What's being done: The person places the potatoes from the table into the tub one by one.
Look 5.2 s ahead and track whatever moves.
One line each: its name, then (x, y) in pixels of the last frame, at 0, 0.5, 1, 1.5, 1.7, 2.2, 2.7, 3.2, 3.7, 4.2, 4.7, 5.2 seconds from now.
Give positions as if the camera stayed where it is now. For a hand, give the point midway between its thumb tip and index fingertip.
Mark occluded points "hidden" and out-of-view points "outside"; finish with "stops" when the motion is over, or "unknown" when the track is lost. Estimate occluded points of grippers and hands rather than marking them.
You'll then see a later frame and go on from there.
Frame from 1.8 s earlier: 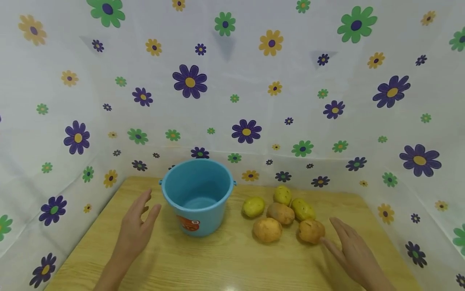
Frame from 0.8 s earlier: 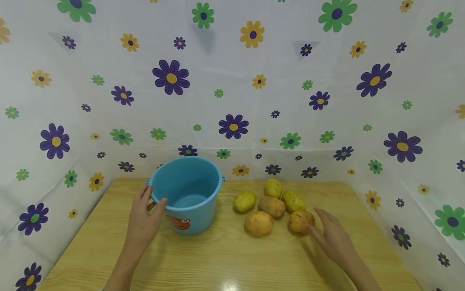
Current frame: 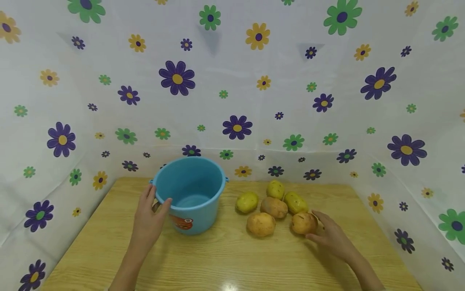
brown potato: (304, 224) (304, 224) (303, 223) (302, 223) (301, 224) (304, 227) (300, 220) (286, 210) (273, 195) (250, 179) (223, 169) (193, 175)
right hand: (307, 221) (307, 221) (307, 221) (306, 222) (305, 224) (306, 225) (302, 219) (291, 209) (276, 194) (256, 179) (229, 170) (201, 174)

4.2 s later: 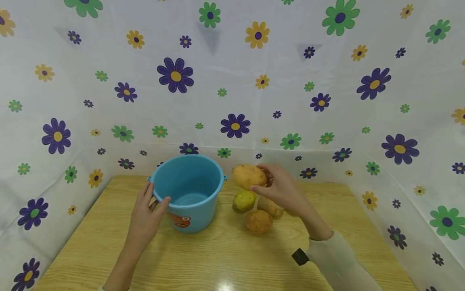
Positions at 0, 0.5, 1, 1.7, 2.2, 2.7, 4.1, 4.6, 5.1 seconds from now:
brown potato: (248, 177) (222, 167) (192, 173) (179, 200) (190, 198) stops
right hand: (254, 177) (228, 168) (199, 172) (182, 181) (187, 174) (213, 165) (292, 178) (300, 189) (299, 199)

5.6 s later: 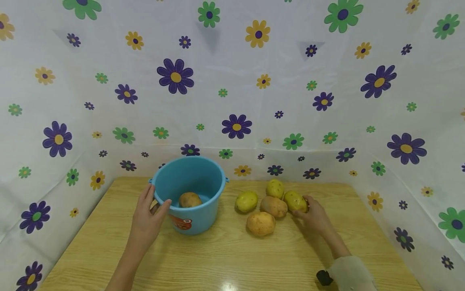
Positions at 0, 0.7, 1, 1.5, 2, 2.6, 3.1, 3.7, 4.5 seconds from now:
yellow-green spotted potato: (296, 203) (296, 202) (296, 203) (302, 200) (304, 194) (289, 188) (271, 180) (243, 170) (199, 177)
right hand: (298, 202) (299, 203) (299, 202) (303, 201) (306, 195) (292, 188) (275, 180) (246, 172) (205, 176)

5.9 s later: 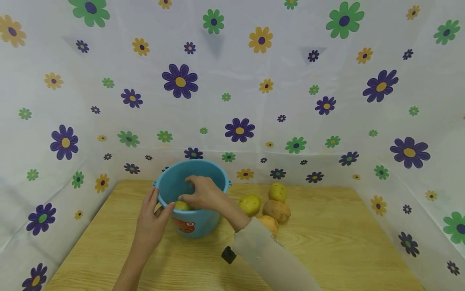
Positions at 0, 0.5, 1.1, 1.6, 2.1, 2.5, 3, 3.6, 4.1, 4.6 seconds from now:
right hand: (186, 189) (192, 183) (224, 177) (252, 177) (276, 178) (288, 184) (290, 196) (286, 207) (282, 210) (281, 211)

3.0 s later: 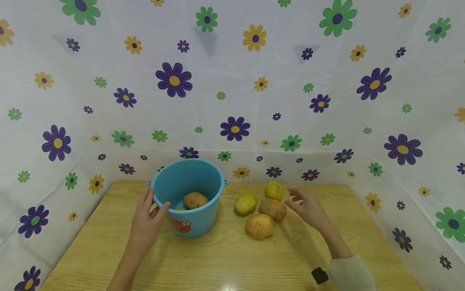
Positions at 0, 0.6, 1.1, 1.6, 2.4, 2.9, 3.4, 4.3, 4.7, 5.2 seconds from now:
oblong tan potato: (272, 209) (272, 209) (272, 208) (271, 208) (277, 206) (278, 200) (272, 196) (246, 179) (231, 174) (209, 175)
right hand: (286, 194) (282, 205) (278, 208) (277, 209) (283, 206) (284, 200) (278, 195) (253, 180) (238, 174) (217, 174)

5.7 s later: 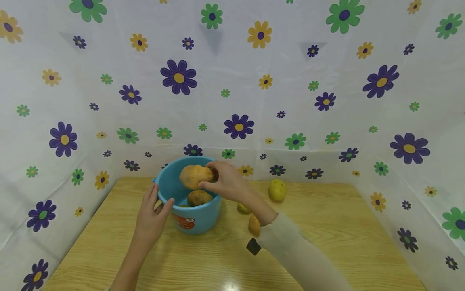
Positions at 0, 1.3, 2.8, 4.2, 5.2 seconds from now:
oblong tan potato: (197, 177) (186, 194) (182, 200) stops
right hand: (204, 177) (192, 177) (260, 176) (279, 207) (272, 219)

